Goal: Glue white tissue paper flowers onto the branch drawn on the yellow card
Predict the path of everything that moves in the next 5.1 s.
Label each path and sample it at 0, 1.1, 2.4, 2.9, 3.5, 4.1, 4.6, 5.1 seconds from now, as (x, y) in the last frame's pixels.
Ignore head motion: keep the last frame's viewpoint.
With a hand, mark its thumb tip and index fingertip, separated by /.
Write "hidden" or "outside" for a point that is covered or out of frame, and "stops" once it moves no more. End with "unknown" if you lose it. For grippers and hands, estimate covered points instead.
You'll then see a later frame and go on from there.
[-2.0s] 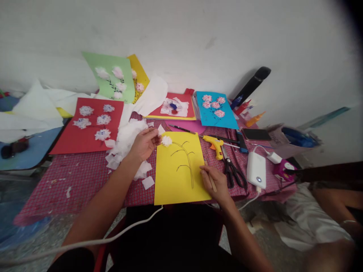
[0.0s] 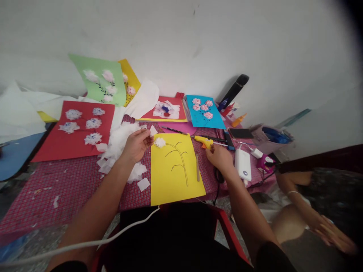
yellow hot glue gun: (207, 143) (220, 143) (178, 160) (180, 160) (175, 159) stops
small white tissue paper square: (153, 131) (153, 131) (155, 135) stops
left hand: (152, 131)/(148, 133) (152, 132)/(149, 134) (155, 134)/(153, 137) stops
right hand: (209, 150)/(211, 150) (216, 151)/(215, 149) (177, 166)/(183, 169) (180, 166)/(183, 169) (176, 165)/(180, 169) stops

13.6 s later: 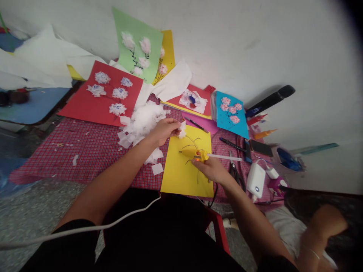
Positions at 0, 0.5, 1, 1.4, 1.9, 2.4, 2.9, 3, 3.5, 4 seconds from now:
yellow hot glue gun: hidden (195, 154) (195, 152) (199, 151) (201, 154) (201, 158) (196, 155) (195, 154) (198, 158) (203, 154)

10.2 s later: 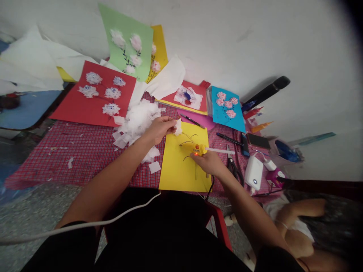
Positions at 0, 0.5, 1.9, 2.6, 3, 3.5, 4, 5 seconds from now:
yellow hot glue gun: (196, 148) (201, 153) (226, 145) (221, 146) (225, 147) stops
small wooden stick: (213, 169) (213, 169) (213, 169) (213, 169) (213, 169) (222, 172) (222, 179) (227, 181)
small white tissue paper square: (178, 124) (178, 124) (178, 124) (179, 125) (179, 125) (179, 124) (180, 152) (171, 153)
left hand: (177, 122)/(175, 124) (178, 123)/(175, 124) (178, 122)/(175, 123) (179, 123)/(175, 125) (179, 124)/(174, 125) (180, 123)/(175, 124) (181, 152)/(175, 153) (171, 153)/(167, 154)
right hand: (193, 154)/(192, 157) (196, 159)/(195, 160) (219, 155)/(222, 152) (221, 153)/(226, 155) (211, 162)/(213, 165) (216, 173)/(214, 168) (211, 170)/(209, 165) (213, 173)/(208, 165)

